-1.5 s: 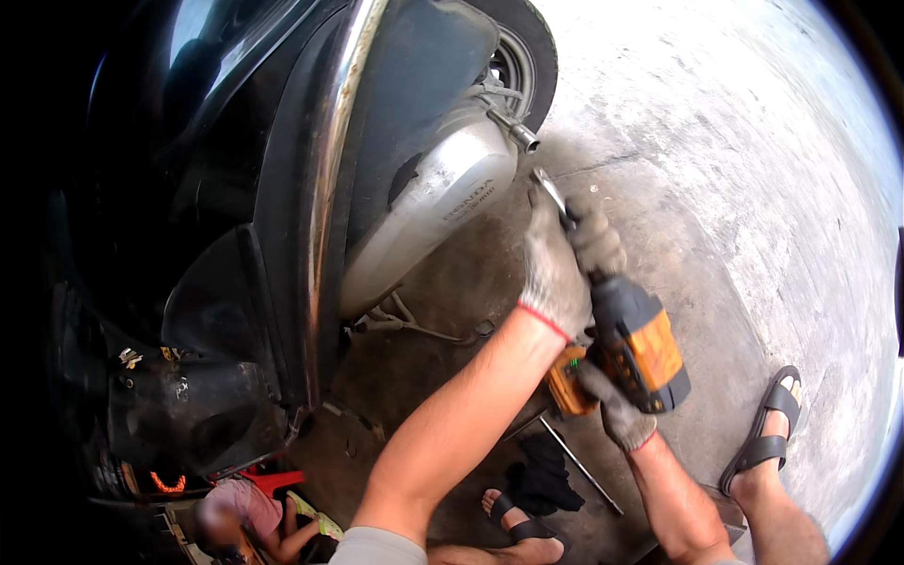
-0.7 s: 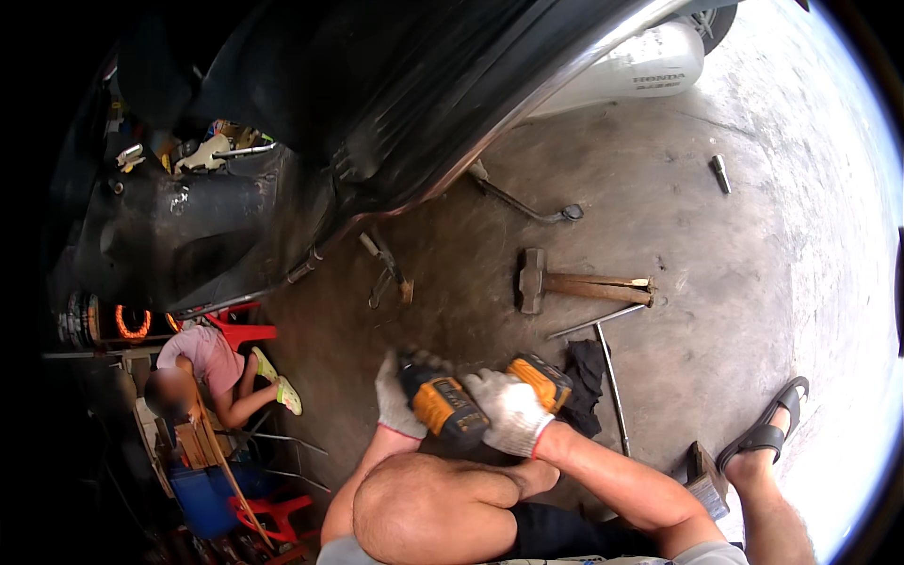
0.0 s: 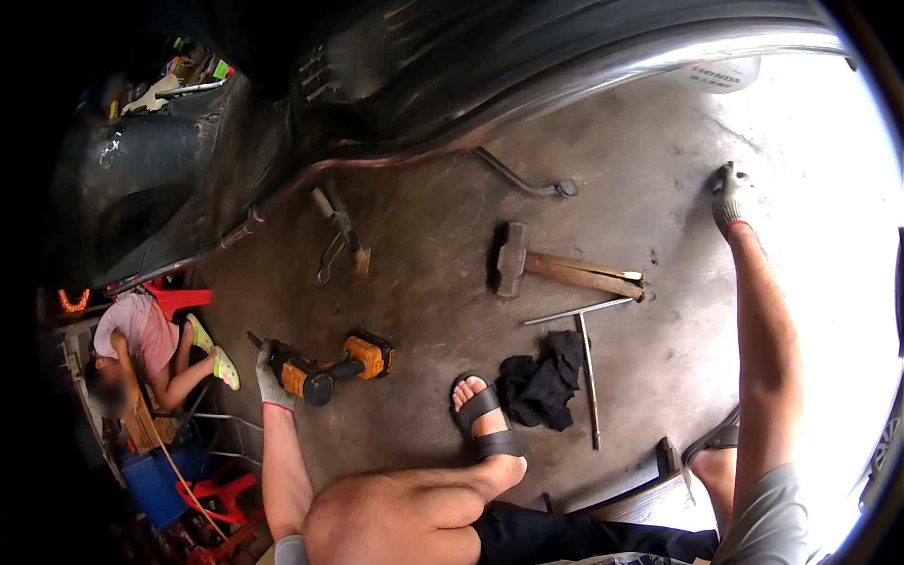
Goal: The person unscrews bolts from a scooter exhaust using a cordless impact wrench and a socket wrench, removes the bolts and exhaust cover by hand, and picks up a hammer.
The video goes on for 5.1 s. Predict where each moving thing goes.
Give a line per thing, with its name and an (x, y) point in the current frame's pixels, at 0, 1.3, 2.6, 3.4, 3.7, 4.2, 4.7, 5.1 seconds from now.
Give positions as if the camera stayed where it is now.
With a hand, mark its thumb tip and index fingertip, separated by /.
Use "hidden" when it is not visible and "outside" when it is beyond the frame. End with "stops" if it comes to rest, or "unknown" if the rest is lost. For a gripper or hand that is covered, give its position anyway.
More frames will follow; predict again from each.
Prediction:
orange and black cordless impact wrench: (325, 370) (377, 361) stops
short steel socket: (719, 181) (446, 387) stops
hammer with split wooden handle: (551, 268) (581, 265) (478, 321) stops
T-handle socket wrench: (586, 340) (599, 329) (760, 356) (725, 332) (721, 331) (724, 338) (761, 320) (782, 330)
small steel bolt: hidden hidden hidden hidden hidden (434, 219) (455, 231) (482, 169)
left hand: (278, 332)/(290, 337) (546, 271)/(566, 241) (534, 89)/(548, 95) (469, 83)/(481, 82) (464, 46)/(479, 48) (443, 229)/(423, 230) (462, 231)/(443, 223) (691, 112)/(690, 52)
right hand: (738, 180)/(743, 170) (605, 350)/(614, 336) (754, 351)/(758, 330) (763, 348)/(732, 339) (756, 345)/(726, 336) (751, 345)/(724, 360) (780, 348)/(754, 331) (778, 359)/(760, 347)

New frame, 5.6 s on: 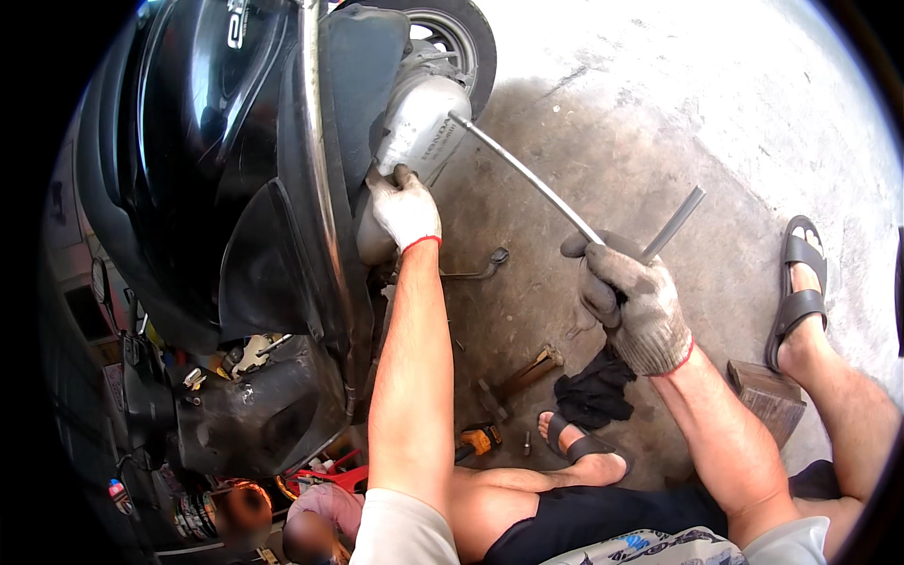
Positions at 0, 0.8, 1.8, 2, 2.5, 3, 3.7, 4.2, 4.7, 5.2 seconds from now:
T-handle socket wrench: (583, 229) (552, 265) (447, 314) (456, 301) (460, 305) (455, 300) (437, 305) (424, 303) (437, 305) (434, 295)
small steel bolt: (391, 175) (417, 216) (438, 333) (444, 328) (452, 341) (452, 341) (452, 341) (452, 341) (452, 341) hidden
left hand: (397, 166)/(377, 162) (403, 228)/(402, 227) (463, 344)/(460, 337) (462, 341)/(453, 334) (447, 337)/(438, 318) (463, 343)/(455, 325) (509, 311)/(515, 290) (488, 310)/(491, 292) (499, 331)/(499, 303) (415, 342)/(439, 354)
right hand: (592, 250)/(567, 257) (561, 281)/(539, 287) (453, 321)/(441, 329) (458, 313)/(445, 320) (460, 326)/(458, 332) (460, 319)/(458, 327) (448, 337)/(445, 313) (434, 373)/(426, 340) (450, 367)/(437, 338) (487, 336)/(483, 306)

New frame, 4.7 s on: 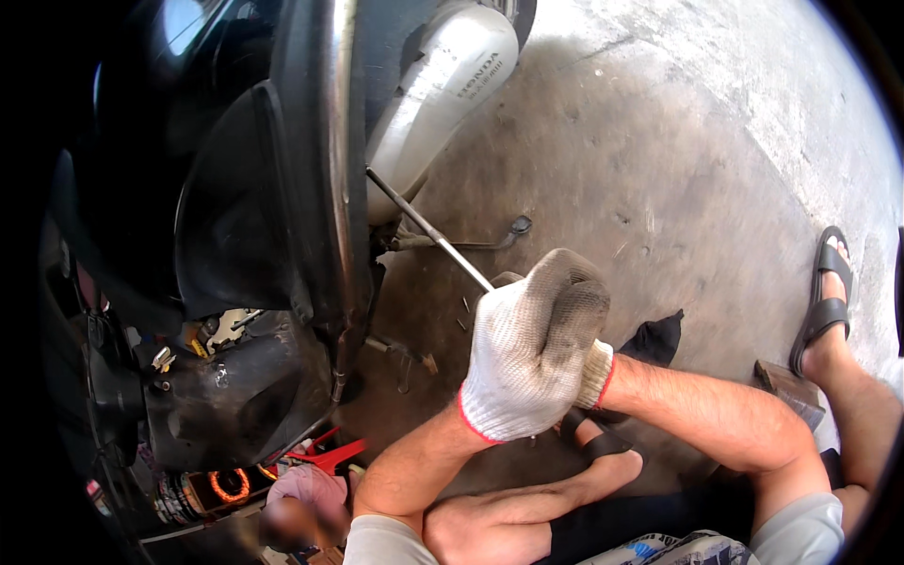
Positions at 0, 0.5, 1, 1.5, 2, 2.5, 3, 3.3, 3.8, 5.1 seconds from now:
T-handle socket wrench: (480, 280) (483, 266) (510, 281) (503, 288) (499, 286) (494, 293) (504, 286) (499, 297) (485, 313) (501, 305)
left hand: (585, 321)/(588, 285) (472, 334)/(499, 350) (470, 238)/(498, 250) (456, 241)/(488, 253) (444, 236)/(480, 248) (436, 235)/(470, 245) (432, 227)/(468, 237) (429, 230)/(464, 240) (417, 229)/(451, 239) (415, 218)/(445, 227)
right hand: (481, 357)/(466, 320) (538, 321)/(536, 284) (523, 414)/(490, 377) (541, 367)/(535, 317) (531, 390)/(525, 346) (537, 429)/(539, 415) (544, 378)/(548, 335) (544, 383)/(548, 332) (513, 475)/(496, 457) (522, 428)/(508, 386)

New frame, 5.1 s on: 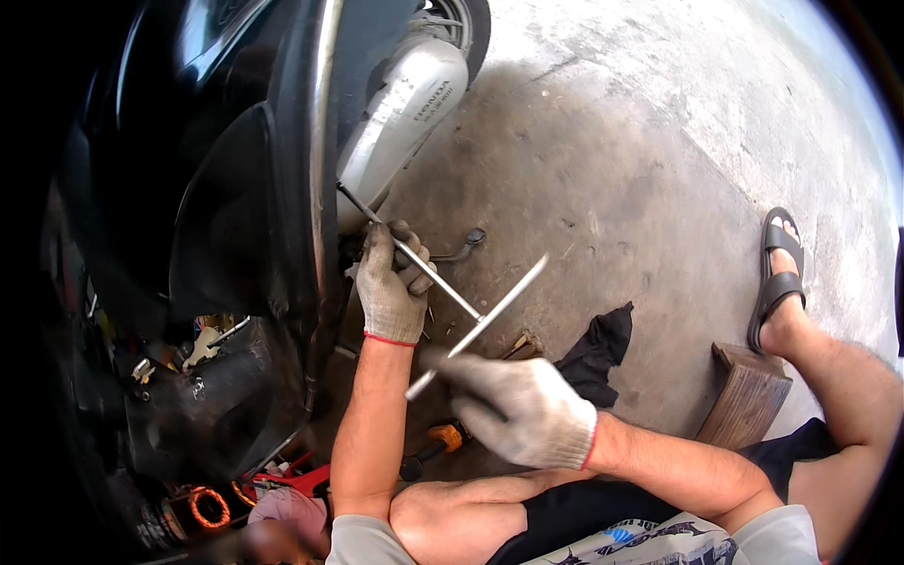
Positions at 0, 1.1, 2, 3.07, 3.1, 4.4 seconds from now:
T-handle socket wrench: (451, 291) (474, 288) (571, 229) (513, 220) (513, 221) (528, 208)
small steel bolt: hidden (350, 167) (424, 333) (436, 329) stops
left hand: (378, 223)/(404, 231) (367, 199)/(345, 185) (427, 329)/(416, 337) (613, 180)/(606, 203) (612, 180)/(605, 205) (496, 202)/(512, 209)
right hand: (474, 396)/(459, 360) (502, 304)/(479, 264) (598, 232)/(573, 242) (534, 240)/(523, 232) (534, 241)/(524, 233) (557, 241)/(549, 222)

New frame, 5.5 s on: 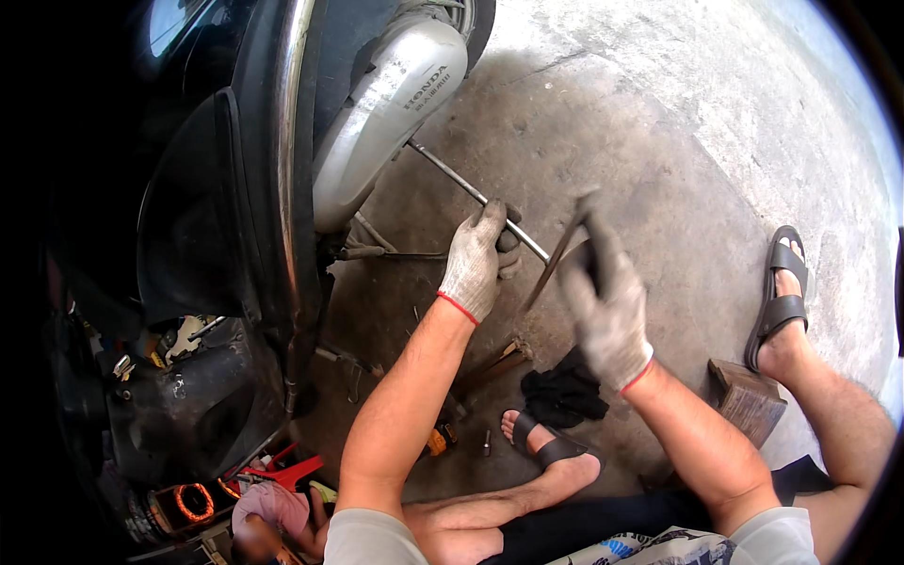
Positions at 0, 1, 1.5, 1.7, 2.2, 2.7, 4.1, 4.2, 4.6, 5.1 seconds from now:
T-handle socket wrench: (520, 234) (521, 239) (518, 246) (524, 242) (517, 244) (521, 241) (519, 242) (522, 239) (522, 255) (581, 221)
left hand: (501, 195)/(517, 215) (497, 198)/(513, 218) (489, 200)/(506, 221) (489, 198)/(506, 218) (484, 194)/(503, 215) (481, 185)/(498, 209) (472, 183)/(492, 199) (473, 182)/(491, 198) (415, 143)/(428, 143) (414, 134)/(422, 139)
right hand: (563, 283)/(565, 236) (531, 326)/(523, 288) (559, 291)/(556, 256) (546, 307)/(542, 283) (533, 318)/(531, 281) (566, 295)/(568, 262) (553, 326)/(549, 285) (526, 345)/(517, 307) (537, 281)/(525, 241) (609, 245)/(594, 227)

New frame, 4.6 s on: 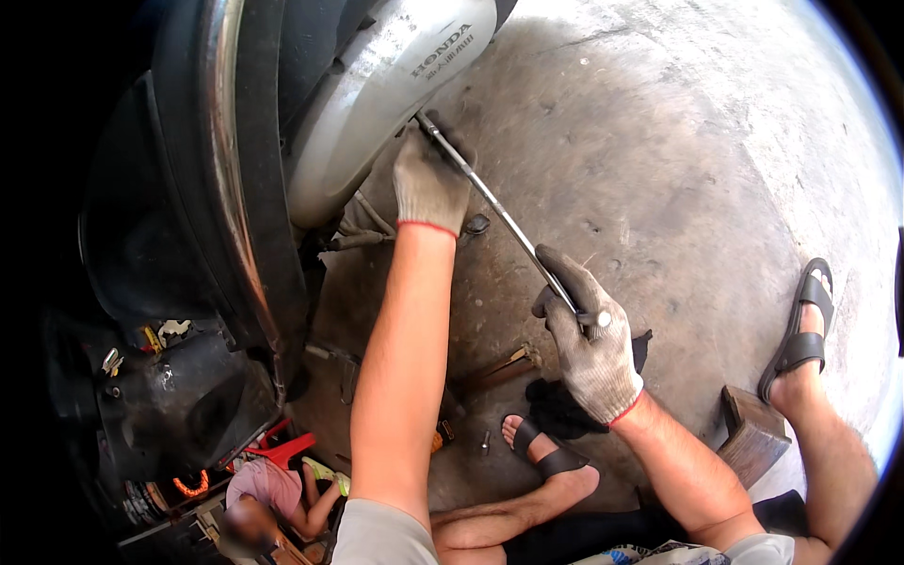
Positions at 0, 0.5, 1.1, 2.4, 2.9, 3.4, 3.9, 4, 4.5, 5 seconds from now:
T-handle socket wrench: (544, 268) (621, 240) (670, 212) (640, 225) (641, 225) (653, 216) (640, 226) (647, 216) (669, 179) (687, 205)
left hand: (418, 119)/(434, 120) (418, 108)/(427, 114) (419, 107)/(423, 110) (401, 125)/(398, 119) (400, 129)/(400, 131) (428, 194)/(427, 194) (417, 324)/(408, 311) (421, 322)/(410, 308) (567, 193)/(563, 176) (487, 39)/(494, 34)
right hand: (560, 306)/(550, 255) (652, 276)/(635, 249) (684, 250)/(673, 225) (651, 262)/(641, 243) (656, 261)/(644, 242) (666, 252)/(653, 233) (658, 260)/(644, 241) (674, 254)/(656, 231) (689, 196)/(663, 181) (708, 227)/(682, 211)

